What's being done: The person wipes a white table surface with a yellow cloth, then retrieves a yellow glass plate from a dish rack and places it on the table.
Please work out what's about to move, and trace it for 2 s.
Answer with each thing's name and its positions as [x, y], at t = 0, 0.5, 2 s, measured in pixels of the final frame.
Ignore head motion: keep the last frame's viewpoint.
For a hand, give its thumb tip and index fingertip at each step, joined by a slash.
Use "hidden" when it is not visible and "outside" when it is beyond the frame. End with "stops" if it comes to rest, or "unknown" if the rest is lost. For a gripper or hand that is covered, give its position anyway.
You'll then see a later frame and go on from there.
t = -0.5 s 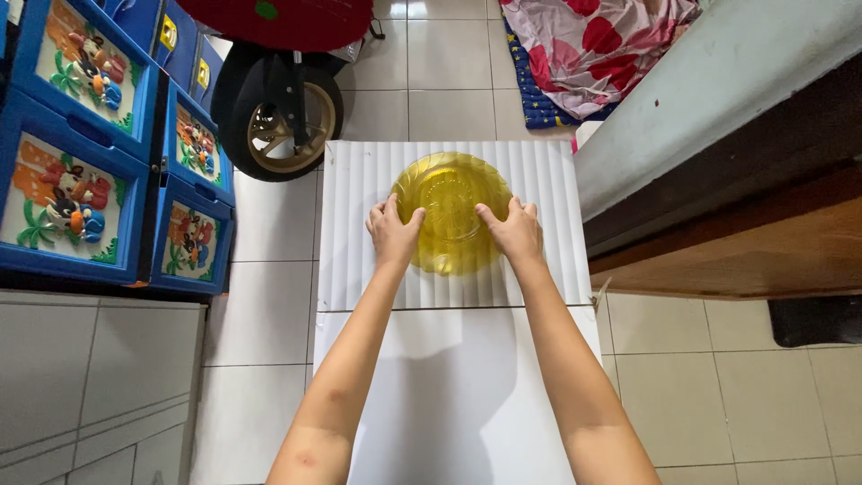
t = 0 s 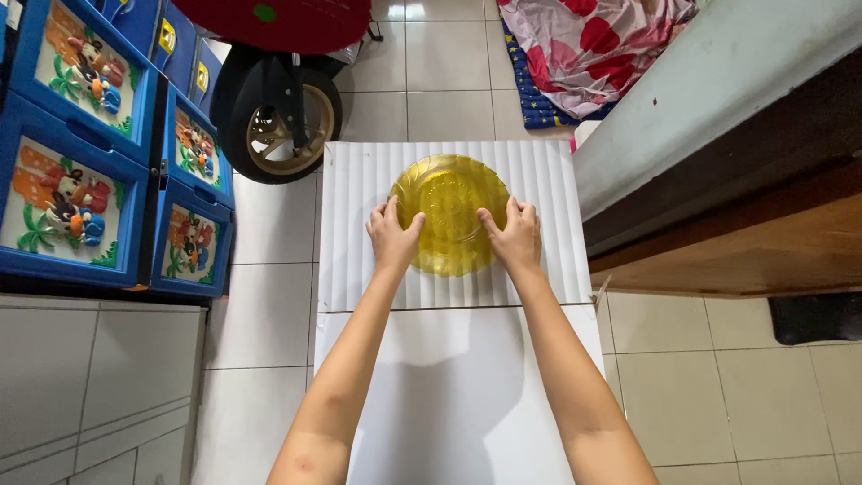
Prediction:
left hand: [424, 219]/[398, 198] [421, 242]/[398, 199] [413, 248]/[391, 208]
right hand: [479, 211]/[509, 201] [472, 234]/[503, 197] [478, 240]/[512, 202]

